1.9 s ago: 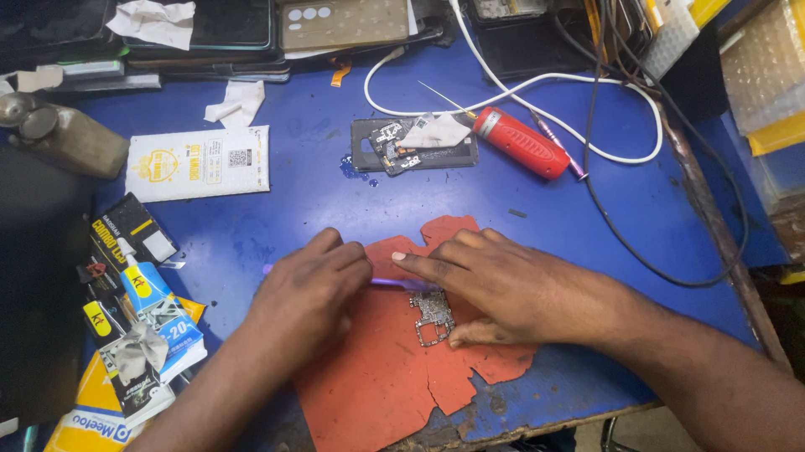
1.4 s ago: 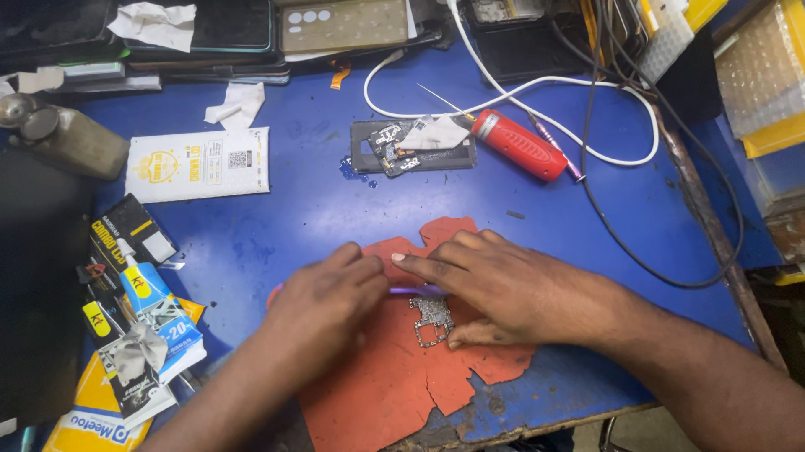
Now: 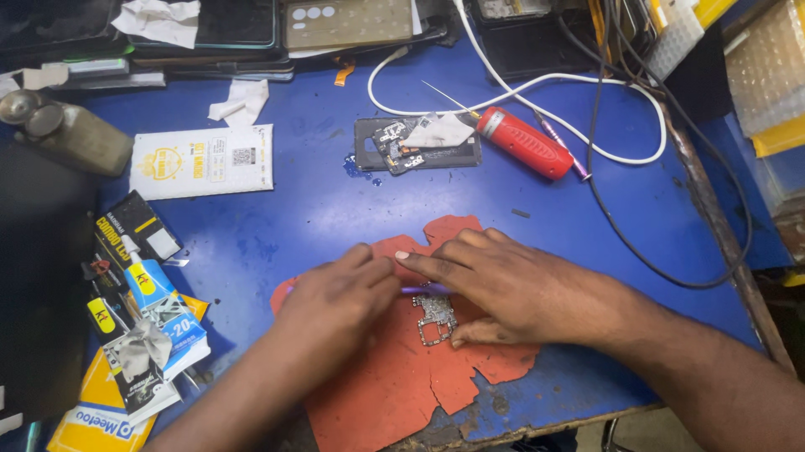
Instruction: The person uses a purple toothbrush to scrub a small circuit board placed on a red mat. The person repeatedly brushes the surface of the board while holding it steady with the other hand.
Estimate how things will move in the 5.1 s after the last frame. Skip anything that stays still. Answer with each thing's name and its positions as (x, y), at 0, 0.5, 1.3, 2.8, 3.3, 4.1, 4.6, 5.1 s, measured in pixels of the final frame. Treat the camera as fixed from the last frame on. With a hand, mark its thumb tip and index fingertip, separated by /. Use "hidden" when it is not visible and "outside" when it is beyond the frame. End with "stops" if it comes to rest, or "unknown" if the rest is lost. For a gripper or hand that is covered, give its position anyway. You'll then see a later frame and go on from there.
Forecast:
purple toothbrush: (376, 289) (358, 281) (376, 291) (379, 292) (354, 278) (383, 296) (366, 283) (373, 293)
left hand: (365, 311)/(383, 292) (352, 315)/(367, 290) (356, 322)/(383, 291) (362, 310)/(377, 293) (345, 312)/(362, 292) (367, 312)/(386, 295) (356, 321)/(376, 294) (362, 327)/(376, 304)

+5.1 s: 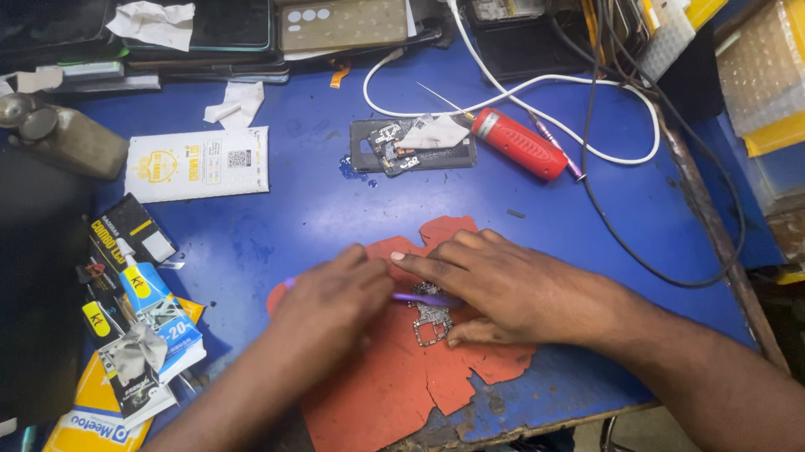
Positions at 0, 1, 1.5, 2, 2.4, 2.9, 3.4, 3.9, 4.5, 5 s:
purple toothbrush: (371, 294) (313, 268) (376, 286) (409, 312) (452, 237) (472, 246) (458, 276) (471, 259) (463, 265) (457, 288)
left hand: (361, 328)/(374, 305) (287, 283)/(308, 275) (370, 300)/(378, 282) (413, 323)/(412, 299) (423, 334)/(410, 261) (396, 319)/(402, 267) (399, 337)/(410, 297) (399, 335)/(397, 310) (386, 331)/(397, 309) (388, 333)/(398, 309)
right hand: (455, 350)/(400, 256) (454, 351)/(397, 252) (443, 289)/(427, 253) (430, 326)/(419, 318) (468, 250)/(460, 238) (490, 238)/(486, 223) (482, 263)/(479, 261) (475, 265)/(475, 259) (476, 274)/(474, 267) (480, 280)/(474, 272)

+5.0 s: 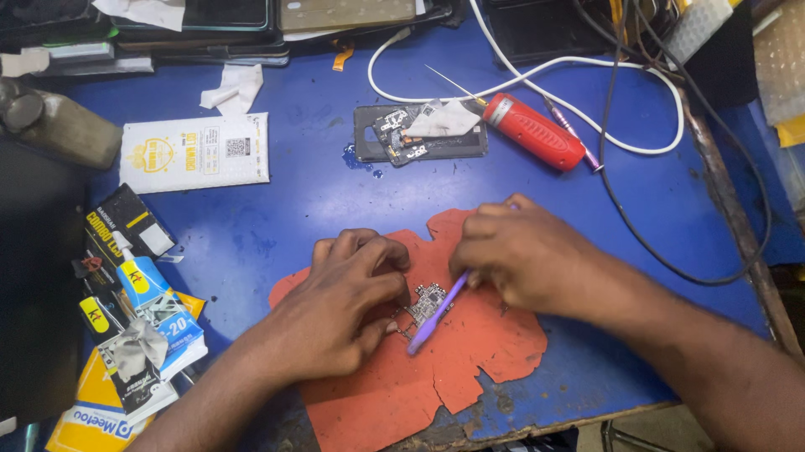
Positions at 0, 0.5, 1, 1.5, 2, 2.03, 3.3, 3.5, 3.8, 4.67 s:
purple toothbrush: (460, 282) (458, 272) (466, 253) (464, 262) (454, 277) (454, 277) (469, 276) (463, 279) (458, 274) (462, 271)
right hand: (484, 274)/(478, 266) (491, 267)/(476, 265) (494, 251)/(479, 254) (500, 257)/(481, 260) (499, 262)/(477, 261) (497, 261)/(478, 261) (496, 273)/(481, 270) (507, 271)/(480, 264) (507, 268)/(481, 259) (502, 264)/(484, 262)

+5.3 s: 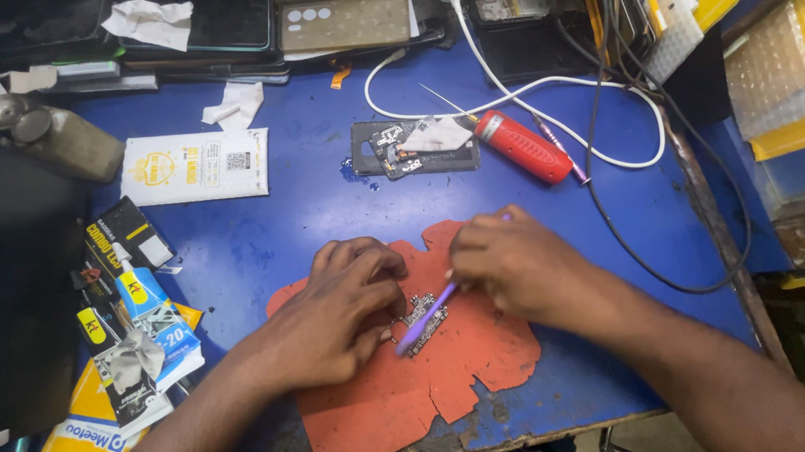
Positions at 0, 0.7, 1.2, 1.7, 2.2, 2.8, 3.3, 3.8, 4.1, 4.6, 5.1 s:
purple toothbrush: (450, 289) (453, 280) (449, 284) (469, 256) (452, 290) (451, 293) (475, 256) (458, 284) (459, 291) (481, 254) (453, 295)
right hand: (490, 274)/(474, 273) (490, 276)/(471, 273) (501, 277)/(470, 271) (493, 274)/(472, 265) (498, 279)/(472, 275) (504, 290)/(474, 273) (501, 267)/(477, 261) (502, 272)/(475, 274) (513, 279)/(483, 273) (502, 261)/(477, 262) (499, 280)/(472, 276)

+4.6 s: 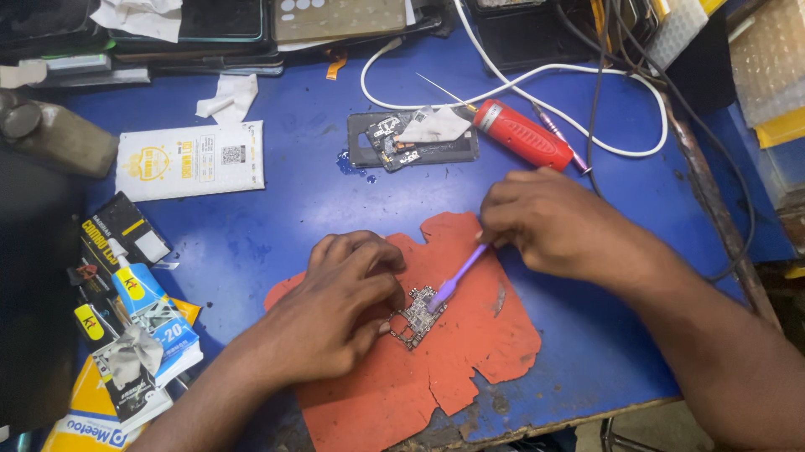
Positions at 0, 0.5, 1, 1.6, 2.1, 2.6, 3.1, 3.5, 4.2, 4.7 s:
purple toothbrush: (481, 250) (453, 292) (476, 255) (473, 268) (465, 275) (471, 266) (462, 268) (449, 284) (459, 266) (449, 277)
right hand: (502, 256)/(477, 259) (499, 276)/(472, 273) (501, 264)/(480, 260) (497, 274)/(479, 268) (501, 267)/(486, 266) (489, 274)/(468, 264) (498, 274)/(473, 264) (499, 276)/(475, 268) (501, 267)/(470, 257) (504, 270)/(472, 257)

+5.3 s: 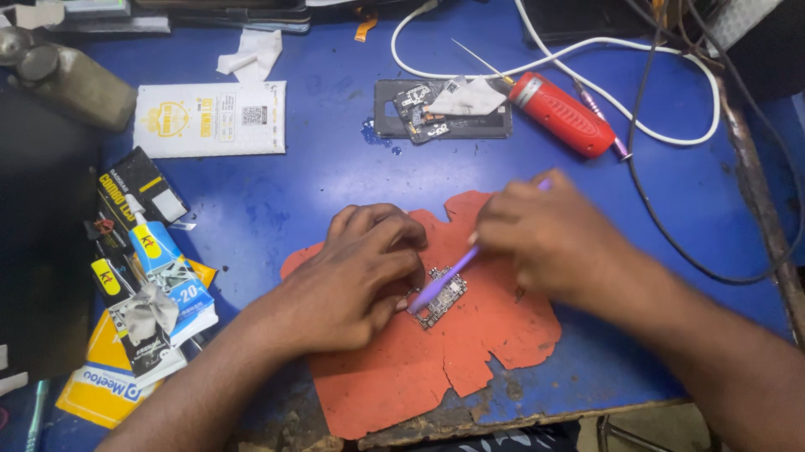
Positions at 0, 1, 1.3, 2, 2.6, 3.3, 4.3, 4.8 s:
purple toothbrush: (473, 252) (503, 197) (471, 234) (480, 260) (470, 264) (488, 235) (471, 256) (491, 236)
small circuit board: (435, 298) (416, 293) (416, 293) (424, 302) (427, 294) stops
left hand: (393, 300)/(412, 286) (377, 289)/(391, 279) (374, 286)/(379, 277) (389, 309)/(410, 285) (392, 306)/(407, 284) (391, 307)/(408, 285) (390, 306)/(411, 284) (397, 306)/(409, 286)
right hand: (523, 257)/(488, 240) (525, 198)/(519, 180) (489, 224)/(493, 204) (473, 264)/(485, 239) (474, 264)/(487, 245) (482, 249)/(497, 234) (484, 252)/(499, 236) (490, 251)/(500, 234)

